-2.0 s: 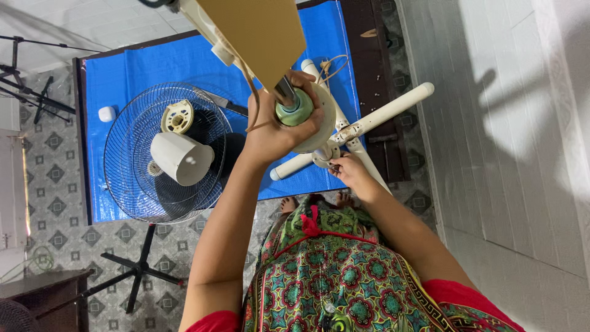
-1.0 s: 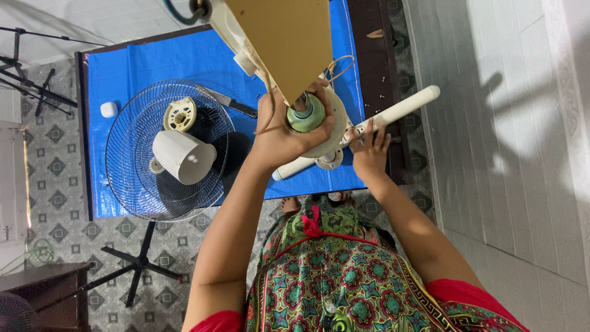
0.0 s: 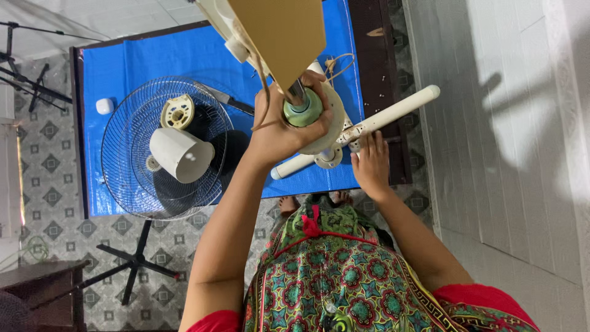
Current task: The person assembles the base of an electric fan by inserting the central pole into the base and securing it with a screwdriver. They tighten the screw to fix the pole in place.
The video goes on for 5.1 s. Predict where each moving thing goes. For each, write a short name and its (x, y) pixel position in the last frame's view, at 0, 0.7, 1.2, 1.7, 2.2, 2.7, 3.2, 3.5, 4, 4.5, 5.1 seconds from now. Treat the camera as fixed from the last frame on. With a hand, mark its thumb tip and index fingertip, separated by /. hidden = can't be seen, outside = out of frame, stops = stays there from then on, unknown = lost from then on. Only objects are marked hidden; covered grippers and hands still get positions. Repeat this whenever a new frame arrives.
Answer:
fan pole with green collar and switch housing: (301, 108) (306, 109) (305, 109) (292, 109) (298, 103) (300, 100) (293, 93) (292, 94) (289, 98) (285, 96) (292, 94)
black-handled screwdriver: hidden (389, 150) (401, 142) (413, 133) (373, 145) (372, 148) (373, 151) (370, 130) (361, 126) (388, 128) (359, 138)
left hand: (329, 114)/(315, 82) (333, 115)/(320, 81) (331, 118)/(321, 86) (319, 117)/(306, 86) (325, 113)/(313, 83) (325, 112)/(314, 79) (319, 104)/(308, 71) (319, 105)/(306, 75) (317, 107)/(301, 76) (313, 103)/(296, 72) (316, 105)/(305, 72)
right hand: (347, 153)/(356, 134) (399, 141)/(397, 128) (384, 140)/(381, 135) (408, 137)/(409, 135) (368, 149)/(368, 144) (367, 152)/(373, 146) (371, 157)/(376, 147) (377, 136)/(377, 130) (368, 131)/(364, 126) (385, 129)/(385, 128) (360, 145)/(365, 133)

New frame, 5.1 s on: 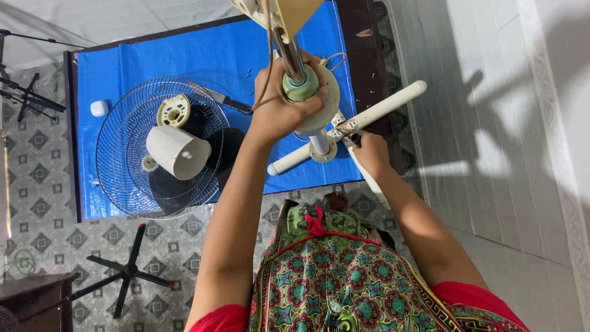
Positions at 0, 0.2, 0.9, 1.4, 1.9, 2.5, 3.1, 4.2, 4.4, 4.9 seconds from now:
black-handled screwdriver: (353, 137) (358, 135) (356, 142) (358, 141) (355, 122) (352, 122) (365, 140) (361, 149) (361, 146) (364, 139)
right hand: (355, 144)/(359, 132) (356, 142)/(358, 132) (354, 145)/(356, 140) (355, 142)/(356, 144) (357, 126)/(359, 124) (352, 128)/(355, 125) (362, 142)/(364, 136) (358, 147)/(360, 144) (356, 147)/(358, 147) (361, 142)/(365, 137)

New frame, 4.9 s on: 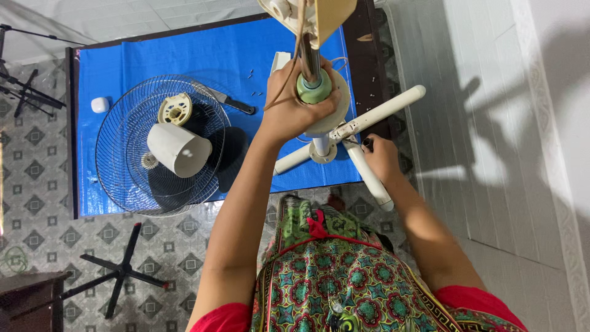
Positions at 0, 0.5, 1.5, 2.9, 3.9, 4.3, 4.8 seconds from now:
black-handled screwdriver: (366, 143) (365, 148) (364, 133) (373, 133) (359, 146) (354, 145) (366, 135)
right hand: (362, 146)/(367, 141) (366, 150)/(367, 146) (367, 137)/(366, 130) (367, 135)/(369, 127) (359, 148)/(361, 143) (356, 149)/(357, 143) (363, 137)/(365, 131)

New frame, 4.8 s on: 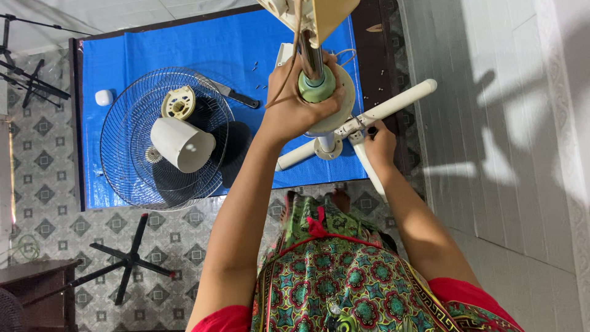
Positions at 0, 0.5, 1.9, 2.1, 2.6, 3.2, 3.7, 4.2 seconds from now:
black-handled screwdriver: (370, 130) (367, 135) (376, 130) (400, 133) (374, 134) (399, 154) (392, 142) (392, 142)
left hand: (340, 94)/(330, 65) (341, 97)/(332, 64) (337, 97)/(324, 65) (335, 97)/(323, 65) (340, 95)/(330, 65) (338, 98)/(327, 62) (343, 96)/(335, 66) (345, 103)/(334, 77)
right hand: (367, 132)/(369, 126) (364, 136)/(367, 129) (374, 131)/(375, 125) (394, 136)/(396, 131) (371, 135)/(374, 126) (396, 170)/(393, 160) (388, 170)/(386, 155) (385, 168)/(381, 159)

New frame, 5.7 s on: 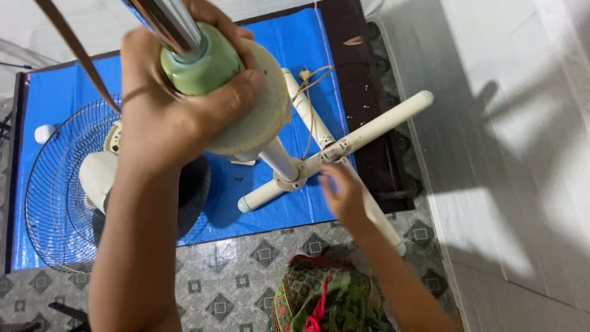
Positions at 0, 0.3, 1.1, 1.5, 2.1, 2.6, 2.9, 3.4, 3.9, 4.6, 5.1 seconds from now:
fan pole with green collar and switch housing: (201, 61) (171, 44) (208, 97) (195, 98) (191, 69) (279, 96) (286, 100) (295, 59) (323, 55) (334, 62) (326, 57)
left hand: (251, 83)/(232, 45) (231, 67)/(215, 38) (244, 83)/(223, 51) (248, 99)/(226, 65) (245, 100)/(227, 40) (308, 132)/(300, 58) (316, 134)/(310, 67) (348, 92)/(304, 3) (378, 82)/(330, 17) (382, 87)/(333, 32) (374, 76)/outside
right hand: (319, 176)/(321, 166) (430, 163)/(426, 157) (379, 122)/(373, 112) (382, 120)/(376, 111) (337, 165)/(331, 152) (281, 166)/(283, 127) (278, 159)/(288, 118) (295, 153)/(300, 107) (314, 163)/(313, 131) (316, 160)/(317, 132) (319, 160)/(320, 137)

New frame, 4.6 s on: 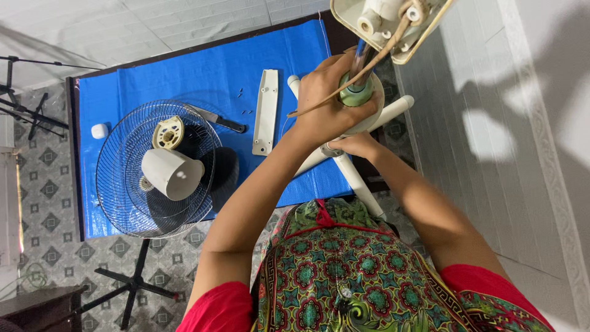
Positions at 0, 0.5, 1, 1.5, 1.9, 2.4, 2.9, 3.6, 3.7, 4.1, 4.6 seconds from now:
fan pole with green collar and switch housing: (356, 89) (352, 87) (352, 86) (353, 79) (357, 73) (358, 72) (360, 76) stops
left hand: (377, 100)/(356, 77) (373, 95)/(355, 61) (372, 97)/(355, 72) (379, 89)/(367, 62) (383, 83)/(369, 59) (382, 82)/(366, 54) (383, 88)/(366, 55) (387, 91)/(367, 55) (387, 91)/(367, 51) (384, 89)/(365, 56) (386, 86)/(366, 55)
right hand: (328, 145)/(328, 125) (330, 145)/(330, 129) (332, 143)/(330, 121) (334, 142)/(332, 123) (369, 99)/(366, 97) (353, 101)/(354, 90) (363, 145)/(364, 142) (356, 151)/(357, 149) (356, 151)/(357, 151) (356, 152)/(357, 152) (360, 151)/(364, 149)

